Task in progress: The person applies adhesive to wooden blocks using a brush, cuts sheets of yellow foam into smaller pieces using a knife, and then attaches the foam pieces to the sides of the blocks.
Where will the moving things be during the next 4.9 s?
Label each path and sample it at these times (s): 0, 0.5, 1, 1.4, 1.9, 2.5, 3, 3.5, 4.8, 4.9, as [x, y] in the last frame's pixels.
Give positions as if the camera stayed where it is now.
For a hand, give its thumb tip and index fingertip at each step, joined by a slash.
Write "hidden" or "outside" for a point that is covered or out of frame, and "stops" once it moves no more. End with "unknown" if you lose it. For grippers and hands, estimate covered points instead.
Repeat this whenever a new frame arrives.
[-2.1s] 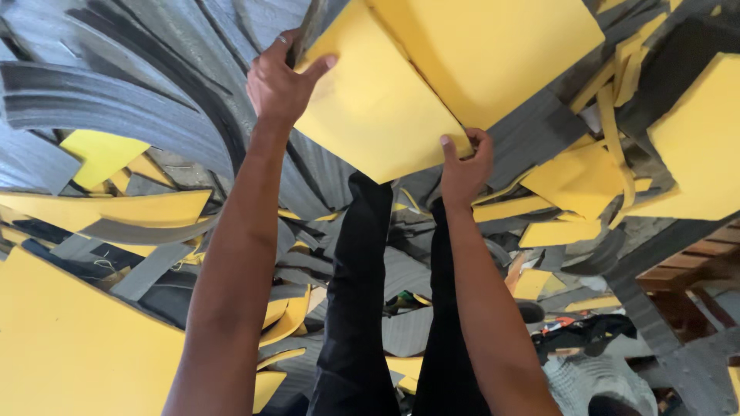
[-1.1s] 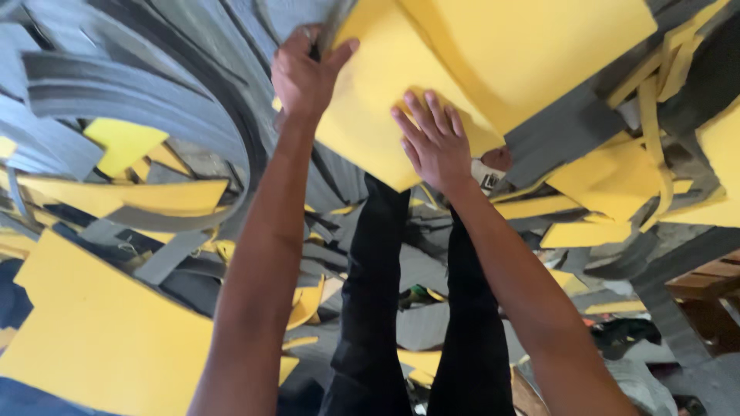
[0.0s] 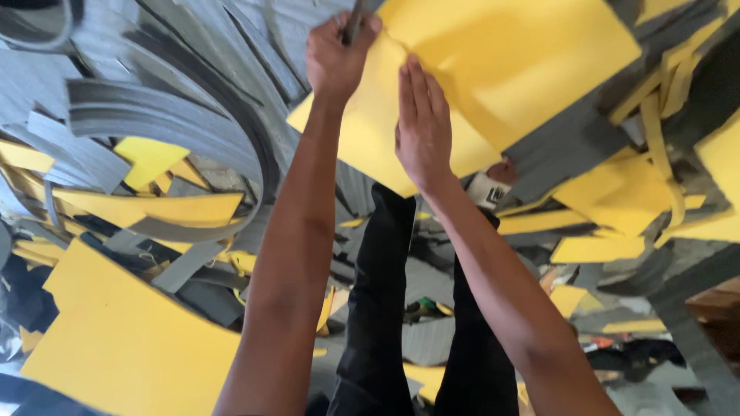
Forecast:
long metal knife blade: [356, 21] [382, 60] [398, 50] [425, 81] [442, 111] [353, 110] [389, 138] [294, 97] [345, 133] [355, 116]
rectangular yellow foam piece: [372, 116] [384, 127] [396, 126] [358, 107] [368, 107] [365, 114] [365, 114] [391, 135] [384, 138] [375, 138]
left hand: [379, 23]/[369, 24] [396, 73]/[371, 32] [421, 75]/[374, 10] [441, 120]/[397, 59] [460, 145]/[420, 84] [362, 129]/[360, 107] [375, 134]/[375, 100] [356, 63]/[353, 59] [347, 72]/[319, 63] [339, 84]/[295, 71]
right hand: [412, 109]/[409, 66] [417, 127]/[420, 84] [438, 149]/[444, 105] [451, 166]/[459, 129] [464, 177]/[473, 141] [419, 141]/[416, 135] [420, 120]/[414, 116] [316, 111]/[311, 91] [364, 158]/[360, 139] [368, 134]/[363, 118]

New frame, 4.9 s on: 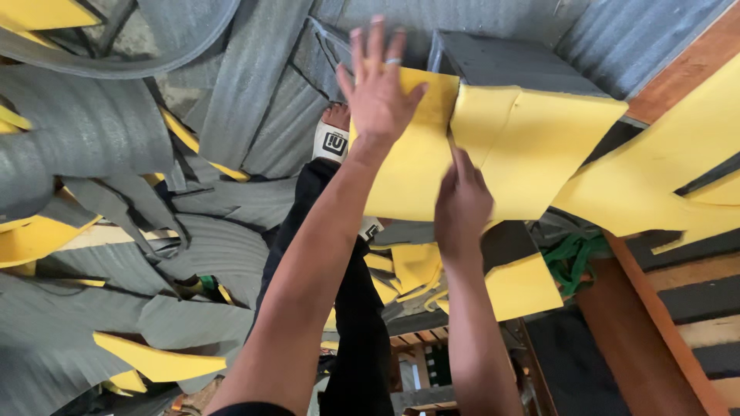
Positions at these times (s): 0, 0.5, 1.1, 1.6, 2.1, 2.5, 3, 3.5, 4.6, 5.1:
long metal knife blade: [452, 141] [446, 162] [434, 185] [432, 216] [438, 311] [471, 309] [549, 282] [578, 257] [720, 151] [720, 151]
rectangular yellow foam piece: [407, 150] [399, 138] [388, 144] [383, 145] [338, 139] [425, 153] [600, 168] [724, 187] [647, 76] [653, 43]
gray block topped with yellow foam: [530, 136] [530, 136] [530, 136] [530, 136] [530, 136] [530, 136] [482, 159] [416, 136] [638, 140] [638, 140]
left hand: [426, 88]/[408, 39] [382, 129]/[353, 125] [374, 122]/[349, 117] [366, 122]/[343, 112] [324, 119]/[298, 109] [404, 138]/[394, 119] [586, 126]/[577, 87] [409, 122]/[381, 87] outside outside
right hand: [454, 164]/[456, 148] [448, 189]/[452, 172] [433, 203]/[434, 189] [431, 244]/[435, 229] [449, 355]/[452, 334] [570, 309]/[544, 298] [612, 252]/[603, 226] [691, 255]/[673, 240] [664, 135]/[652, 127] [627, 144]/[630, 134]

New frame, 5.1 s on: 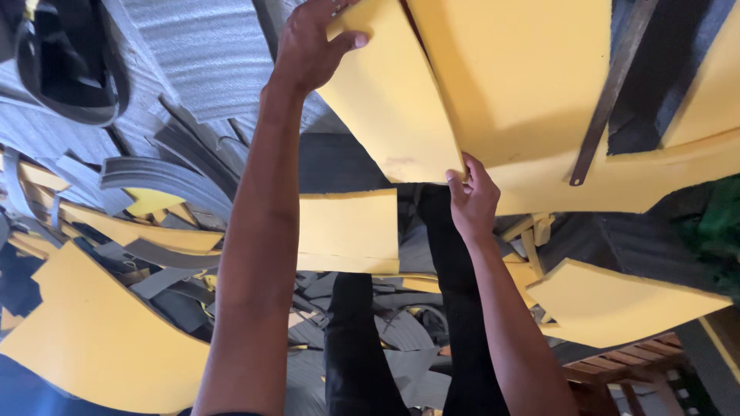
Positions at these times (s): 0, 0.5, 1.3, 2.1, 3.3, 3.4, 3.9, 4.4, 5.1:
rectangular yellow foam piece: [393, 98] [397, 99] [366, 93] [362, 101] [367, 92] [364, 95] [365, 81] [368, 90] [368, 90]
left hand: [364, 40]/[349, 0] [376, 28]/outside [430, 85]/[420, 41] [434, 106]/[431, 86] [428, 119]/[441, 103] [428, 122]/[440, 105] [427, 120]/[441, 103] [422, 76]/[414, 21] [412, 46]/outside
right hand: [449, 171]/[459, 155] [448, 166]/[465, 149] [444, 155]/[451, 126] [445, 157]/[444, 110] [453, 192]/[458, 146] [454, 191]/[458, 144] [458, 189]/[461, 148] [439, 185]/[447, 143] [441, 188]/[444, 145]

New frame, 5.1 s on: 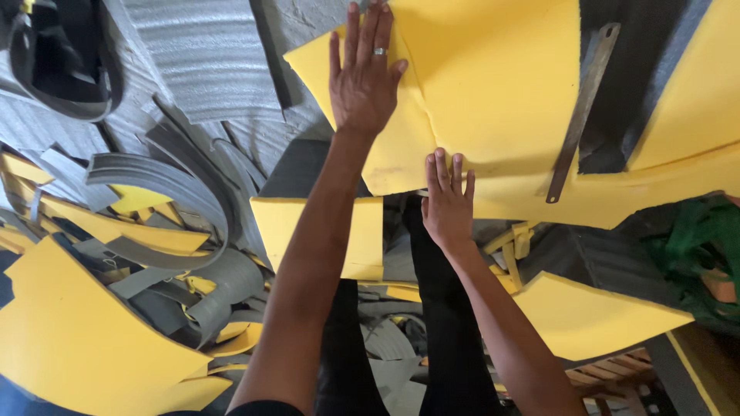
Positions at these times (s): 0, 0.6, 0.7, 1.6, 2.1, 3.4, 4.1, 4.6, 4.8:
long metal knife blade: [583, 112] [583, 112] [583, 112] [619, 107] [336, 92] [325, 92] [335, 145] [349, 166] [381, 159]
rectangular yellow foam piece: [364, 102] [364, 102] [364, 102] [364, 102] [378, 126] [384, 130] [391, 128] [388, 128] [384, 134]
left hand: [405, 63]/[387, 9] [419, 116]/[405, 66] [415, 125]/[403, 74] [420, 152]/[421, 105] [360, 42]/[357, 33] [360, 42]/[352, 37] [356, 60]/[347, 55] [349, 64]/[339, 59] [345, 62]/[338, 58]
right hand: [427, 198]/[432, 157] [425, 204]/[433, 156] [424, 203]/[433, 155] [622, 75]/[644, 71] [342, 98]/[347, 81] [318, 75]/[328, 78] [339, 153]/[351, 142] [356, 178]/[364, 171] [363, 174]/[368, 170]

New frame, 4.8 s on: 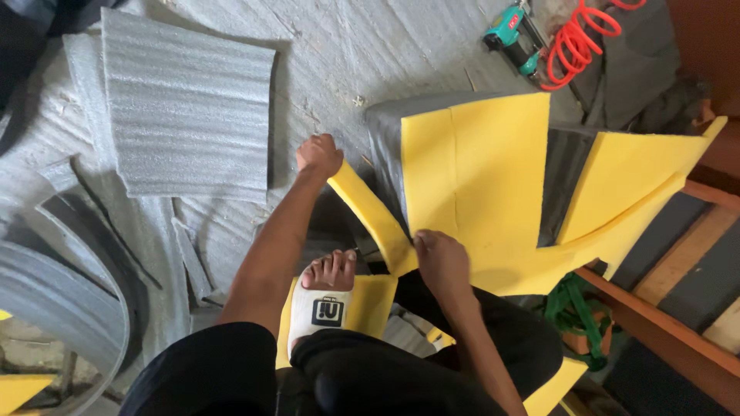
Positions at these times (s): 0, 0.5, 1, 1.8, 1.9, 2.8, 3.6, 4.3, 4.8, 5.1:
long metal knife blade: [435, 222] [462, 217] [480, 214] [527, 175] [524, 166] [373, 138] [396, 164] [412, 183] hidden hidden
rectangular yellow foam piece: [372, 214] [313, 186] [280, 142] stops
gray block topped with yellow foam: [472, 168] [472, 168] [455, 156] [463, 101] [460, 100] stops
large irregular yellow foam sheet: [538, 268] [538, 268] [538, 268] [538, 268] [538, 268] [538, 268] [538, 268] [410, 224] [410, 227] [408, 230]
small yellow foam scrap: hidden hidden hidden hidden [377, 160] [391, 163] [342, 183] [319, 146] stops
left hand: [339, 148]/[328, 145] [296, 115]/[287, 112] [432, 186]/[396, 145] [379, 128]/[370, 109] [366, 150]/[354, 137] [362, 146]/[366, 155] [330, 163]/[325, 165] [398, 180]/[390, 174] [394, 185]/[382, 189] [392, 186]/[377, 187]
right hand: [420, 236]/[419, 233] [429, 247]/[426, 247] [529, 188]/[533, 175] [570, 170]/[552, 163] [557, 156]/[546, 149] [379, 138]/[382, 136] [395, 164]/[396, 161] [430, 201]/[430, 197] [445, 217]/[444, 212] [449, 214]/[446, 210]

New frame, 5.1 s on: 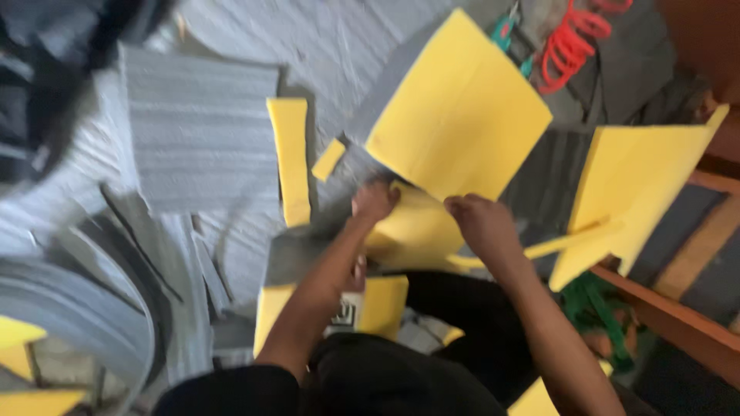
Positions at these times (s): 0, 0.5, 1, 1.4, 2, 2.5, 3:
long metal knife blade: hidden hidden hidden [597, 196] [495, 224] [429, 243] [497, 141]
gray block topped with yellow foam: [456, 110] [456, 110] [456, 110] [456, 110] [444, 120] [453, 135] [443, 137]
large irregular yellow foam sheet: [416, 231] [409, 228] [444, 257] [138, 180] [29, 180] stops
left hand: [398, 189]/[384, 192] [394, 187]/[381, 189] [432, 228]/[428, 212] [230, 144]/[209, 109] [414, 186]/[404, 188] [448, 60]/[436, 63] [368, 124]/[362, 122]
right hand: [452, 211]/[449, 207] [473, 221]/[470, 217] [541, 221]/[544, 225] [639, 177]/[624, 183] [519, 107]/[520, 103] [469, 206]/[458, 214] [527, 138]/[515, 136]

